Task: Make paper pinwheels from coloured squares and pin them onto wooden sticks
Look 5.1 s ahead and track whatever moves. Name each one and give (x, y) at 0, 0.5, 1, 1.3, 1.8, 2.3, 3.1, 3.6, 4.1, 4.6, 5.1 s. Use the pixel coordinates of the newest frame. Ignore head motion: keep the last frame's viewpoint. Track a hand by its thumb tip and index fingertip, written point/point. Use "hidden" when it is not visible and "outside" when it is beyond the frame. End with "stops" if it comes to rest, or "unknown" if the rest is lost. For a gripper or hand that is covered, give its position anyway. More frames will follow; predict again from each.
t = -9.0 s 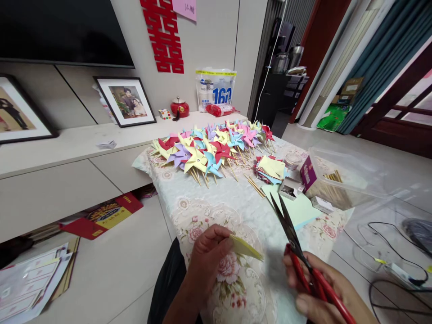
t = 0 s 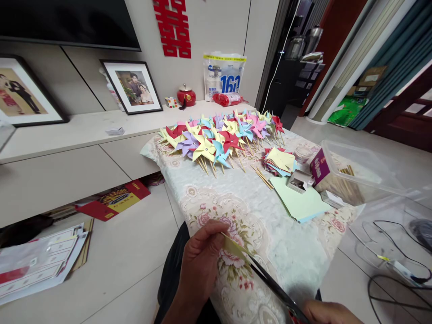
red-handled scissors: hidden hidden (314, 270) (307, 208) (298, 202) (296, 199) stops
yellow paper square: (235, 248) (241, 257) (244, 246) (242, 239) (243, 210) (238, 188) (239, 190) (244, 195) (242, 198) (243, 199) (249, 196)
left hand: (226, 235)/(223, 228) (234, 240)/(235, 235) (232, 238)/(230, 233) (235, 231)/(231, 228) (239, 205)/(236, 205) (235, 185)/(233, 186) (240, 193)/(239, 191) (241, 192)/(238, 190) (240, 190)/(237, 185) (241, 190)/(238, 186) (252, 205)/(239, 181)

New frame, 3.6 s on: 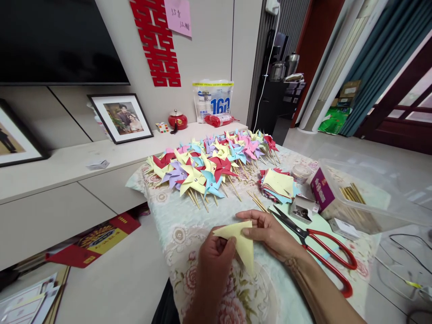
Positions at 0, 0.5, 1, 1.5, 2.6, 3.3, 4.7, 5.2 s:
yellow paper square: (241, 239) (238, 245) (240, 247) (248, 239) (243, 241) (235, 234) (227, 219) (227, 218)
left hand: (238, 235)/(233, 232) (235, 234)/(232, 224) (236, 235)/(233, 225) (252, 255)/(234, 219) (242, 238)/(233, 225) (235, 232)/(226, 224) (230, 218)/(228, 215) (232, 219)/(229, 214)
right hand: (242, 231)/(236, 217) (245, 224)/(236, 223) (241, 237)/(233, 223) (246, 232)/(238, 211) (242, 238)/(234, 220) (244, 238)/(237, 213) (240, 237)/(231, 237) (235, 238)/(234, 242)

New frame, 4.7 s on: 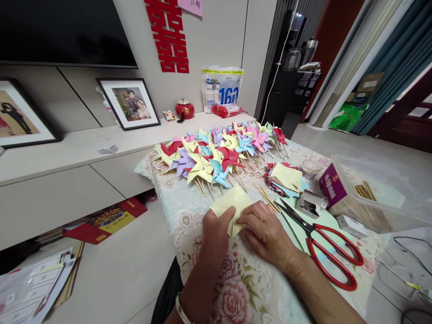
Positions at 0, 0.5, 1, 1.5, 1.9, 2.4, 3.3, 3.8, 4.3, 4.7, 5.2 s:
yellow paper square: (234, 208) (234, 207) (234, 207) (235, 207) (237, 209) (238, 208) (242, 217) (248, 231) (251, 234) (252, 230) (250, 221)
left hand: (237, 207)/(234, 204) (238, 209)/(236, 203) (239, 212)/(237, 205) (239, 214)/(238, 211) (240, 216)/(239, 214) (242, 216)/(241, 210) (239, 223)/(238, 210) (237, 232)/(241, 222) (247, 234)/(256, 221) (247, 224)/(247, 210) (254, 224)/(255, 225)
right hand: (246, 226)/(237, 225) (241, 226)/(240, 231) (246, 219)/(247, 228) (248, 220)/(251, 228) (248, 220)/(252, 229) (248, 219)/(252, 228) (260, 204)/(260, 188) (248, 230)/(242, 198) (249, 234)/(241, 198) (251, 229)/(244, 194) (253, 221)/(250, 190)

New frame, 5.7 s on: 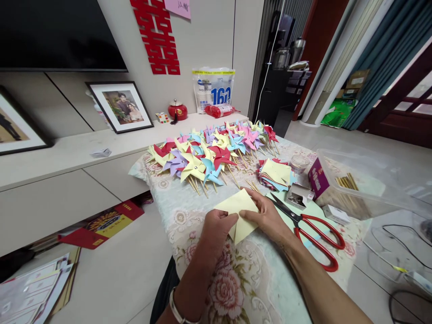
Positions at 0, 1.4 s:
yellow paper square: (238, 215) (228, 203)
left hand: (241, 216)/(242, 216) (232, 212)/(233, 215)
right hand: (241, 210)/(239, 188) (240, 213)/(242, 221)

